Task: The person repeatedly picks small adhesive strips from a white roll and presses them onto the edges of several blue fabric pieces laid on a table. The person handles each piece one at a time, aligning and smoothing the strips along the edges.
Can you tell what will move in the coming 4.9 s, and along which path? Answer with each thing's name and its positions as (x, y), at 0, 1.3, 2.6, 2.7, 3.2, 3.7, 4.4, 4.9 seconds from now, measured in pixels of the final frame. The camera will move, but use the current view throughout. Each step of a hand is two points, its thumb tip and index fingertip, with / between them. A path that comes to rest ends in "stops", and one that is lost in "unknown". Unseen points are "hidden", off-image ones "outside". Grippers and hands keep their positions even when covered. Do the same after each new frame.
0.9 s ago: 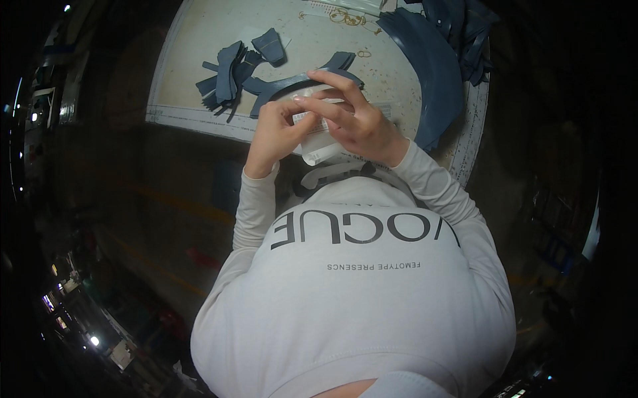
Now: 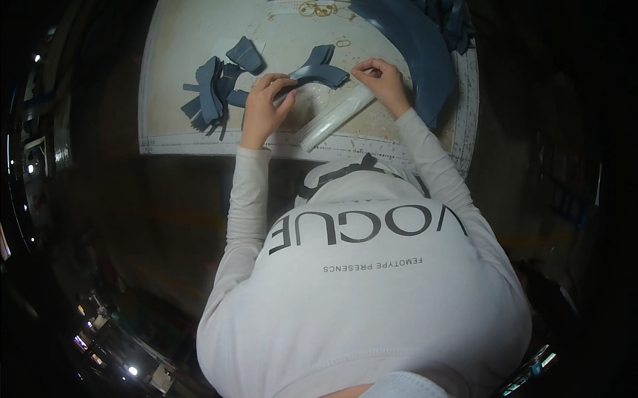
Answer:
left hand: (295, 94)/(295, 85) (320, 79)/(316, 68) (308, 68)/(310, 61) (312, 69)/(312, 61) (316, 73)/(313, 63) (320, 80)/(312, 64) (304, 65)/(300, 43) (314, 65)/(309, 58)
right hand: (351, 76)/(353, 71) (328, 42)/(329, 39) (322, 40)/(295, 29) (322, 45)/(293, 35) (314, 44)/(290, 39) (339, 77)/(344, 64) (348, 64)/(347, 45) (343, 75)/(344, 55)

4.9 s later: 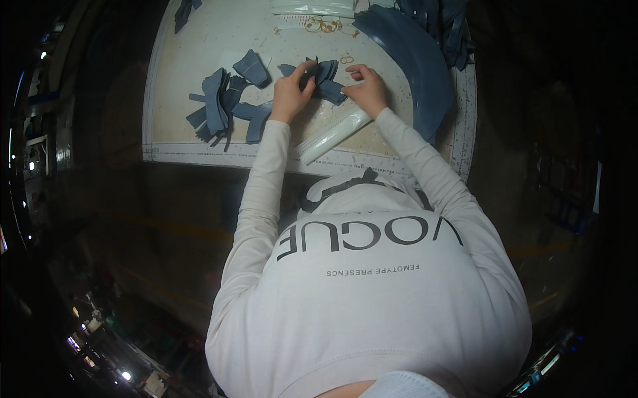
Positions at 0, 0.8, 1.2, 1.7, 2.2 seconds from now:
left hand: (318, 81)/(313, 74) (326, 93)/(317, 80) (323, 90)/(316, 79) (313, 78)/(303, 76) (315, 81)/(307, 74)
right hand: (345, 91)/(347, 71) (325, 62)/(305, 55) (323, 57)/(305, 47) (329, 59)/(286, 46) (328, 66)/(278, 57)

